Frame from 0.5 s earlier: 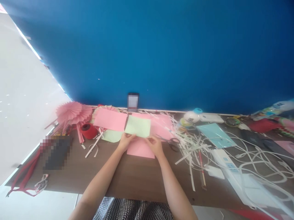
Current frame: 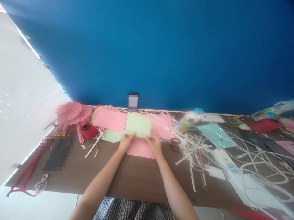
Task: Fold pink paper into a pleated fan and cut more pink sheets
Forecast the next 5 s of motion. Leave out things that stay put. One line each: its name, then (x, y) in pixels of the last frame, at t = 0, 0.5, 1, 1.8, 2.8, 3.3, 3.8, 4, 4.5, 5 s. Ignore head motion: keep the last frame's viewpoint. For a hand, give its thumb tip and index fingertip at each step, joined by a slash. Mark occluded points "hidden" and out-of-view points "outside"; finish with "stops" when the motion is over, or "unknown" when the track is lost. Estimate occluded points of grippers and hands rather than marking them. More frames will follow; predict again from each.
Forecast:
light green paper sheet: (138, 126) (138, 131) (141, 132) (142, 133) (147, 133) (146, 132) (142, 130) (143, 131) (144, 130) (142, 132)
left hand: (135, 134)/(136, 137) (136, 134)/(137, 136) (137, 134)/(138, 137) (134, 132)/(138, 134) (140, 139)/(141, 138) (139, 138)/(141, 136) (140, 139)/(138, 135) (139, 139)/(137, 133) (141, 142)/(137, 132) (138, 140)/(134, 132)
right hand: (146, 137)/(146, 138) (146, 136)/(151, 133) (144, 138)/(145, 133) (147, 136)/(148, 134) (147, 137)/(147, 141) (156, 135)/(153, 138) (153, 134)/(150, 135) (144, 139)/(143, 140) (144, 141)/(144, 143) (150, 140)/(149, 142)

